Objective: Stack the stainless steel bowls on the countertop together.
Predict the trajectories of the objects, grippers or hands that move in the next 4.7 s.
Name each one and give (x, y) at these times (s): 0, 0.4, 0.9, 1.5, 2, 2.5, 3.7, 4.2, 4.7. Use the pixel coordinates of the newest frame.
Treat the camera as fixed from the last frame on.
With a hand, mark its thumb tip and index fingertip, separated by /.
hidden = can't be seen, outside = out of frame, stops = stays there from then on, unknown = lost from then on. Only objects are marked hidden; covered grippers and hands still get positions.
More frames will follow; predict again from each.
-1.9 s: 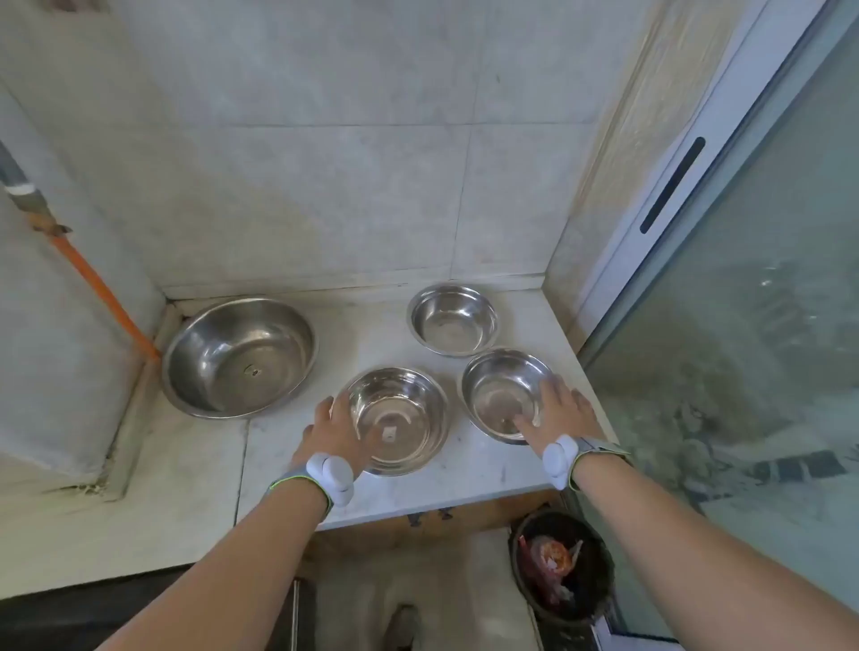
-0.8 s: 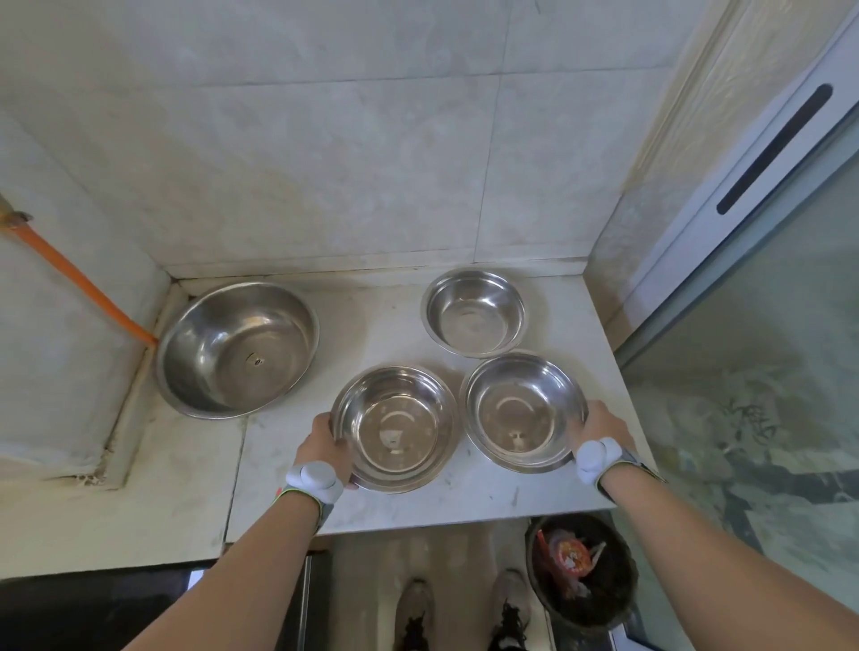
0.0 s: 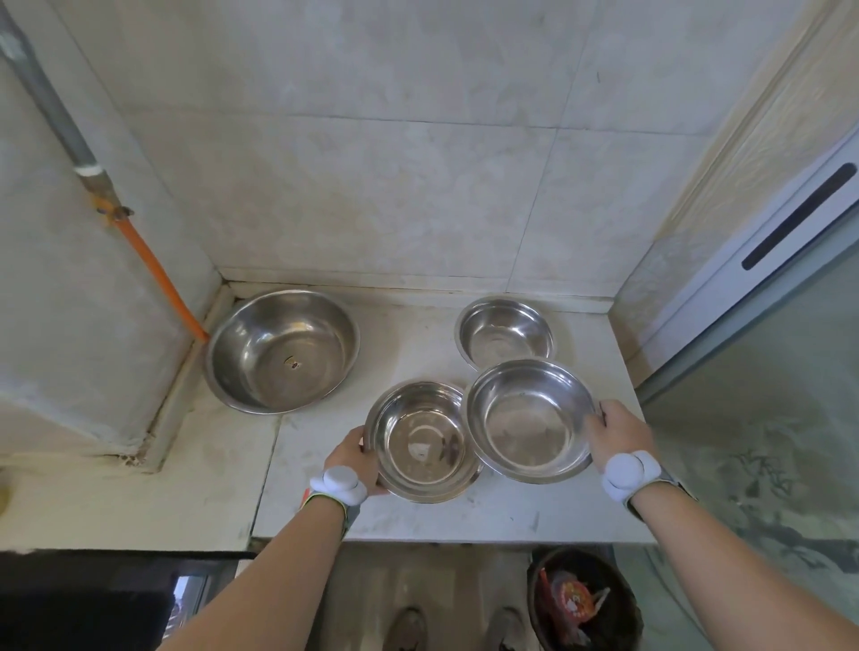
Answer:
small steel bowl: (532, 420) (473, 424) (440, 434) (432, 439) (438, 436) (443, 434) (441, 442) hidden hidden
small steel bowl: (505, 334) (505, 334) (505, 334) (505, 334) (505, 334) (503, 339) (470, 387) (451, 424) (445, 427)
left hand: (382, 449)/(380, 434) (378, 457)/(377, 443) (376, 463)/(379, 442) (381, 444)/(385, 439) (384, 436)/(381, 437) (389, 428)/(387, 433) (384, 455)/(383, 427) (384, 451)/(383, 430) (388, 443)/(385, 426)
right hand: (596, 418)/(605, 432) (534, 411)/(544, 427) (497, 418)/(509, 434) (485, 423)/(499, 443) (503, 400)/(504, 413) (523, 370)/(520, 387) (520, 408)/(515, 423) (509, 438)/(504, 447) (489, 447)/(502, 448)

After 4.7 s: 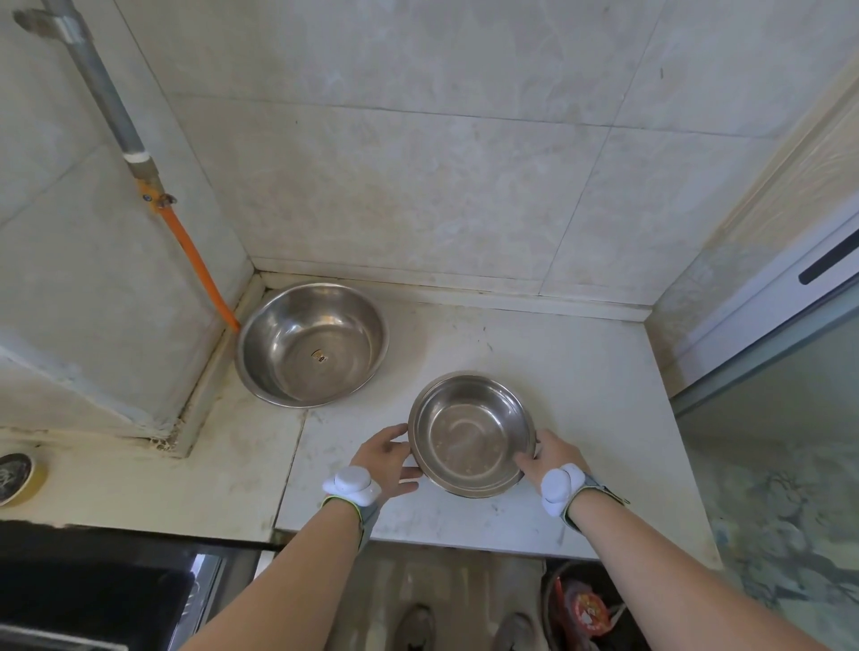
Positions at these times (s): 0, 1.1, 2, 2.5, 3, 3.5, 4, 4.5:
small steel bowl: (472, 432) (418, 371) (316, 348) (314, 351) (312, 347) (313, 348) (316, 349) (348, 379)
large steel bowl: (311, 344) (311, 344) (311, 344) (311, 344) (311, 344) (311, 344) (316, 347) (348, 377)
left hand: (414, 444)/(411, 426) (351, 379)/(357, 368) (261, 368)/(273, 350) (256, 372)/(272, 375) (262, 394)/(274, 390) (263, 373)/(268, 362) (256, 370)/(253, 353) (277, 382)/(276, 374)
right hand: (517, 455)/(531, 457) (485, 362)/(482, 353) (374, 348)/(380, 348) (365, 353)/(377, 360) (364, 356)/(368, 357) (365, 363)/(365, 367) (385, 364)/(394, 341) (422, 384)/(423, 367)

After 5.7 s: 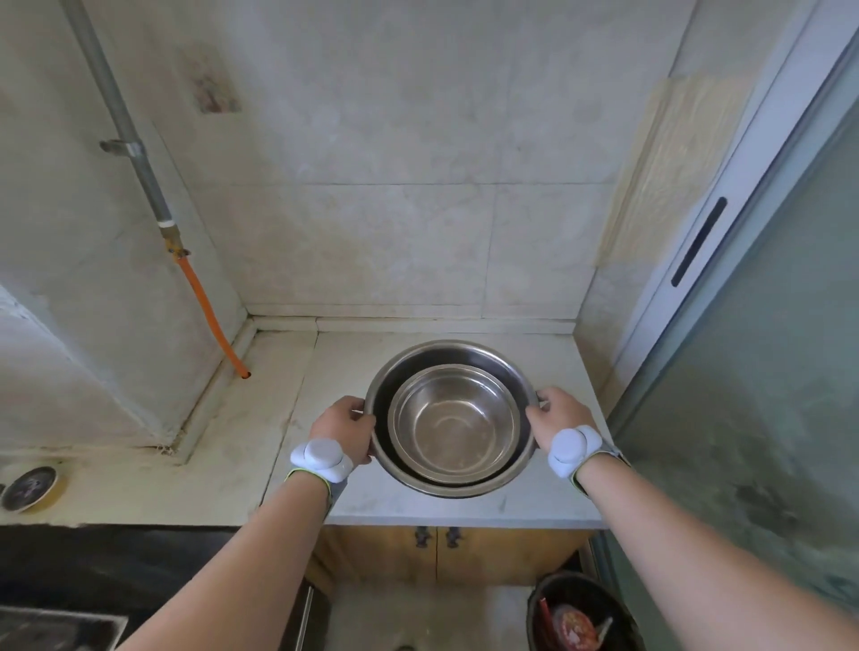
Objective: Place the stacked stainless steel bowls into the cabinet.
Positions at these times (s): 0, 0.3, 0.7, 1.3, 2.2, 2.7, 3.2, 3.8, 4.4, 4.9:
small steel bowl: (454, 423) (479, 402) (497, 342) (552, 143) outside outside hidden hidden hidden hidden
large steel bowl: (451, 419) (478, 397) (495, 339) (543, 158) outside outside outside outside outside outside
left hand: (367, 415)/(372, 412) (376, 395)/(385, 394) (361, 331)/(375, 330) (323, 103)/(339, 135) outside outside outside outside outside outside
right hand: (535, 407)/(530, 403) (575, 377)/(564, 381) (617, 305)/(598, 305) (796, 52)/(768, 23) outside outside outside outside outside outside

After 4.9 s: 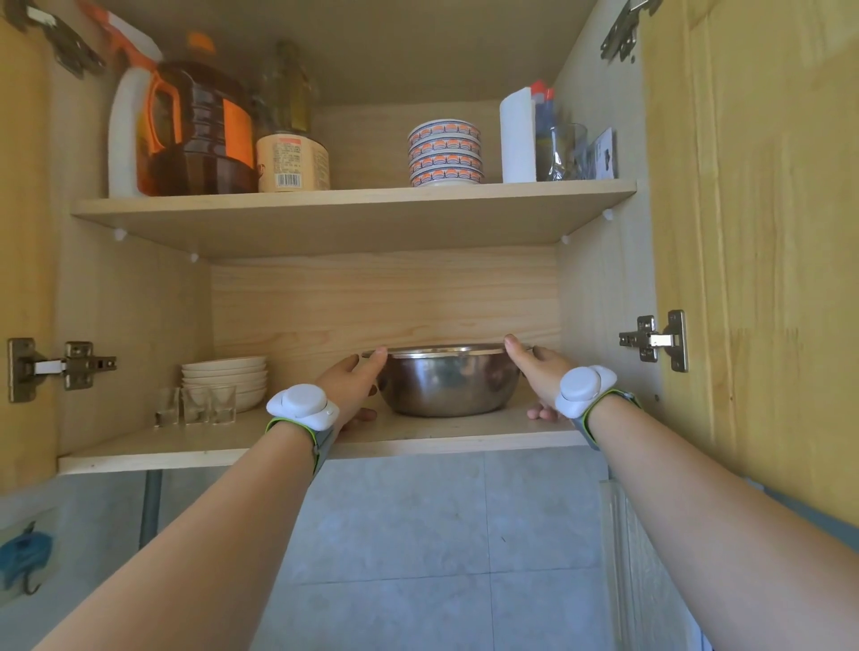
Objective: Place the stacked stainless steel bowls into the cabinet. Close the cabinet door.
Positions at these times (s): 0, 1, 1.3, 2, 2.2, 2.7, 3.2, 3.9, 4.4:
wooden cabinet door: (27, 248) (27, 248) (27, 248) (27, 248) outside outside outside outside outside
left hand: (381, 342)/(371, 358) (239, 440)/(251, 433) outside/(1, 482) unknown
right hand: (510, 334)/(520, 358) (419, 406)/(423, 434) (276, 415)/(278, 444) outside outside outside outside outside/(15, 273) (161, 228)/(208, 283)

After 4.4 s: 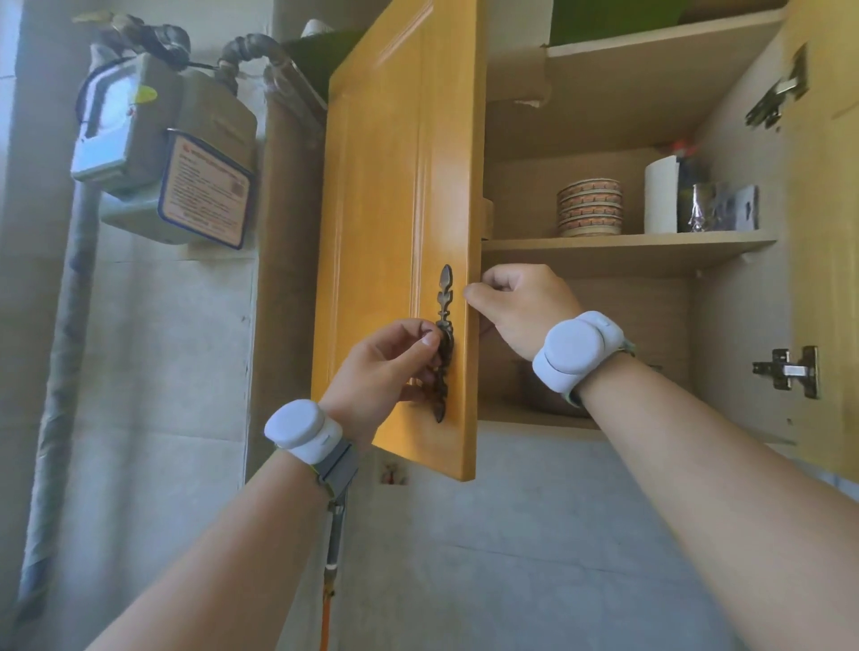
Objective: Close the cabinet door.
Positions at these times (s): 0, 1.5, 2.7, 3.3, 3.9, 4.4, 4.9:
wooden cabinet door: (400, 228) (414, 255) (412, 268) stops
wooden cabinet door: (825, 242) (825, 242) (825, 242) (825, 242) outside outside (818, 193)
left hand: (434, 336)/(443, 344) (505, 343)/(507, 342) (622, 401)/(617, 375) (845, 403)/(851, 379) outside outside (844, 433)/(786, 367)
right hand: (469, 282)/(477, 310) (519, 312)/(529, 337) (706, 358)/(695, 362) outside outside outside (856, 338)/(851, 354)

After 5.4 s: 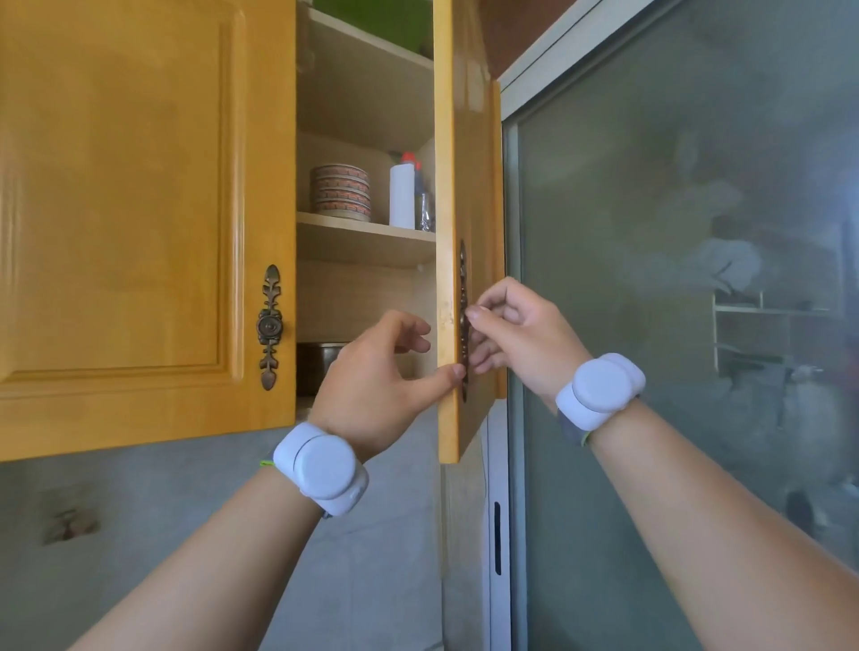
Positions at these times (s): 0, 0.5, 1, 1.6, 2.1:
wooden cabinet door: (470, 221) (431, 238) (421, 246) (414, 254) (413, 267)
left hand: (461, 369)/(427, 334) (375, 365)/(332, 320) (333, 361)/(258, 295) (308, 361)/(245, 292) (305, 365)/(245, 296)
right hand: (468, 310)/(473, 320) (387, 313)/(397, 321) (344, 315)/(356, 322) (318, 319)/(332, 326) (315, 321)/(328, 327)

